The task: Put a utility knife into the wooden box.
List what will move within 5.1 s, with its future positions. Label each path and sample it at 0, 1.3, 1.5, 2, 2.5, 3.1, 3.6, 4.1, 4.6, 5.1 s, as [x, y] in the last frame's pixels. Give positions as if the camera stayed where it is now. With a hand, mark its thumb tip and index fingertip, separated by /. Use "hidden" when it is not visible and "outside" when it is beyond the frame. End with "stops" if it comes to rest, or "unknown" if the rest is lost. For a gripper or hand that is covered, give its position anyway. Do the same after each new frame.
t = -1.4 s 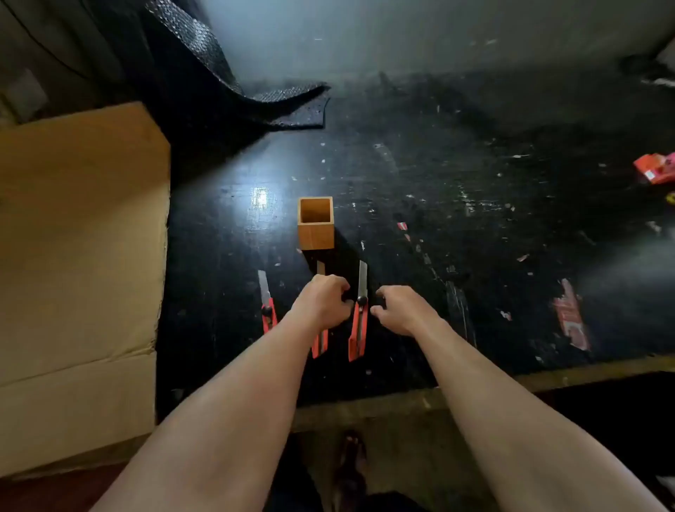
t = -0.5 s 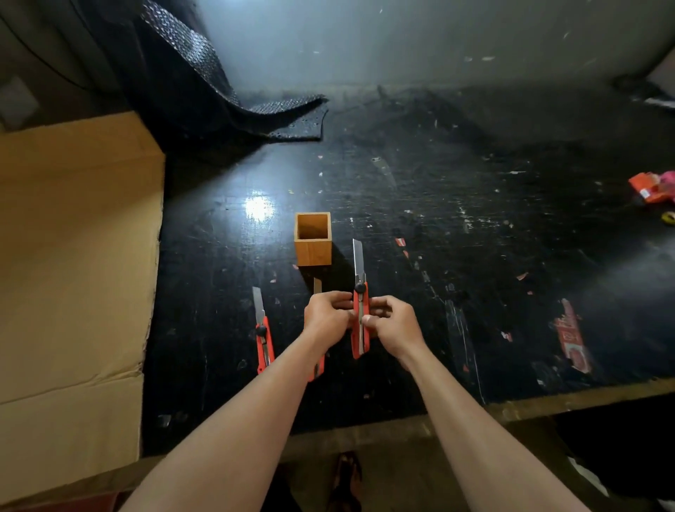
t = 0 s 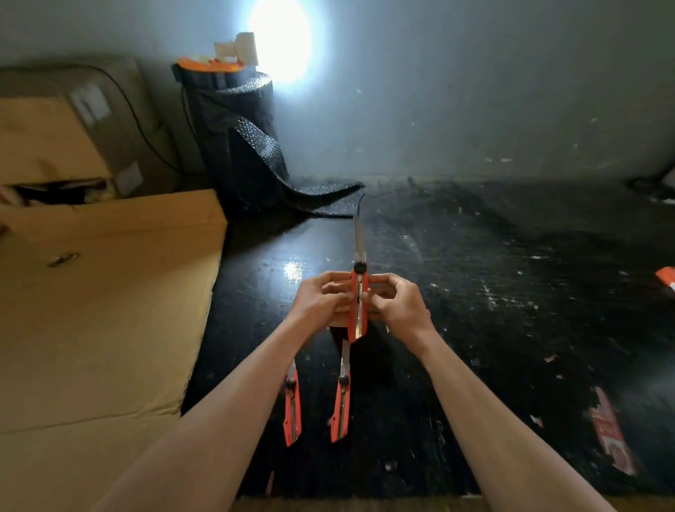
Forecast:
orange utility knife: [359, 301] [353, 261] [352, 261] [352, 254] [354, 254] [350, 261] [354, 261] [350, 278] [351, 283] [354, 285]
left hand: [351, 301]/[355, 284] [346, 264]/[350, 244] [347, 264]/[348, 241] [345, 257]/[345, 233] [348, 259]/[347, 234] [343, 265]/[344, 238] [340, 276]/[333, 258] [354, 304]/[330, 271] stops
right hand: [367, 294]/[368, 280] [357, 296]/[353, 277] [355, 295]/[351, 273] [353, 288]/[355, 272] [352, 284]/[363, 270] [350, 284]/[356, 270] [357, 250]/[358, 245] [353, 267]/[353, 266] [359, 274]/[353, 271] [362, 274]/[368, 263]

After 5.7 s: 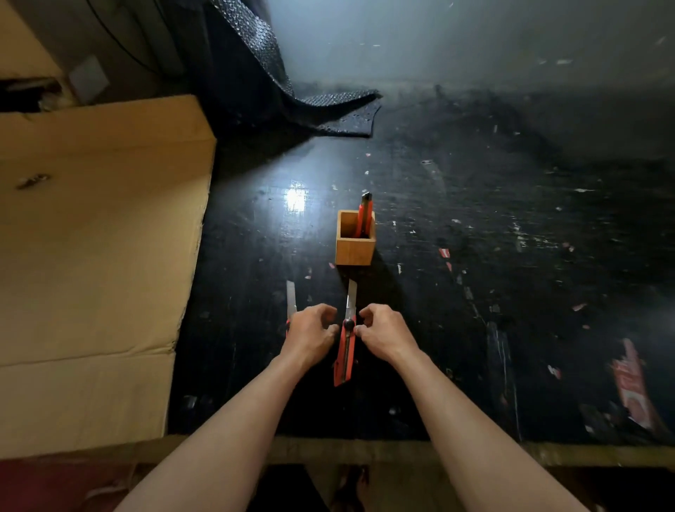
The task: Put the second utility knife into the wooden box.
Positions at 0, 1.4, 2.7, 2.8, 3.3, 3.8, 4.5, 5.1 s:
orange utility knife: [346, 348] [377, 194] [391, 136] [389, 133] [380, 128] [377, 130] [370, 153] [358, 203]
left hand: [337, 326]/[336, 310] [361, 205]/[376, 162] [373, 152]/[380, 100] [369, 154]/[378, 98] [361, 146]/[363, 93] [361, 147]/[363, 96] [355, 169]/[361, 124] [353, 233]/[339, 209]
right hand: [354, 327]/[359, 312] [391, 157]/[396, 112] [387, 191]/[385, 162] [381, 184]/[391, 163] [370, 177]/[380, 142] [376, 181]/[373, 155] [373, 143]/[385, 111] [356, 190]/[362, 185]

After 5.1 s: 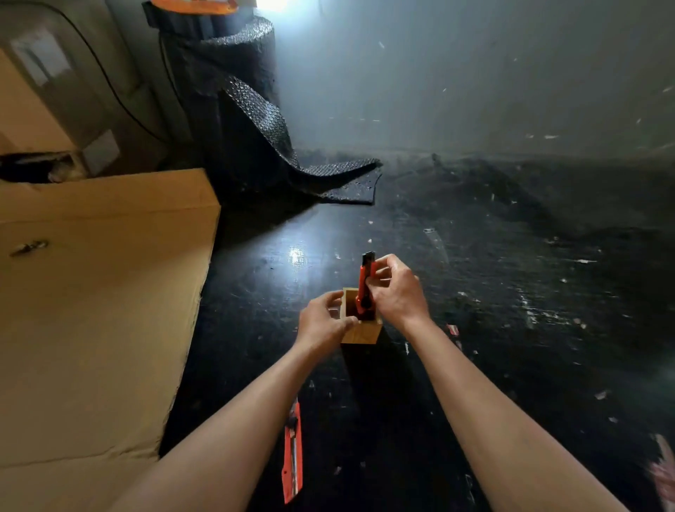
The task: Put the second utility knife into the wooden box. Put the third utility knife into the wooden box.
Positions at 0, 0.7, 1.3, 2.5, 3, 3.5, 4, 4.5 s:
orange utility knife: [365, 287] [353, 298] [354, 301] [354, 301] hidden hidden hidden hidden
orange utility knife: [292, 451] [292, 451] [292, 451] [337, 373] [373, 320] [389, 299] [397, 297] [390, 299]
left hand: [360, 319]/[345, 290] [355, 326]/[345, 297] [303, 405]/[294, 376] [329, 383]/[333, 355] [357, 341]/[365, 297] [374, 326]/[378, 275] [382, 322]/[386, 269] [375, 322]/[375, 267]
right hand: [363, 276]/[370, 271] [362, 283]/[361, 275] [325, 371]/[327, 357] [346, 393]/[346, 371] [387, 321]/[387, 272] [399, 324]/[391, 312] [399, 346]/[401, 324] [389, 351]/[397, 323]

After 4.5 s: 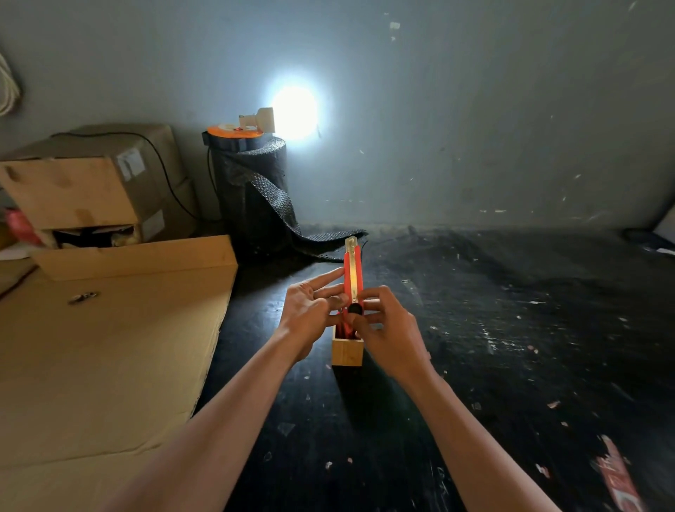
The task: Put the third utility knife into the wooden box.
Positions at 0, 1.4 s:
left hand: [346, 301]/[346, 270] [348, 311]/[349, 289]
right hand: [353, 315]/[357, 298] [354, 292]/[355, 283]

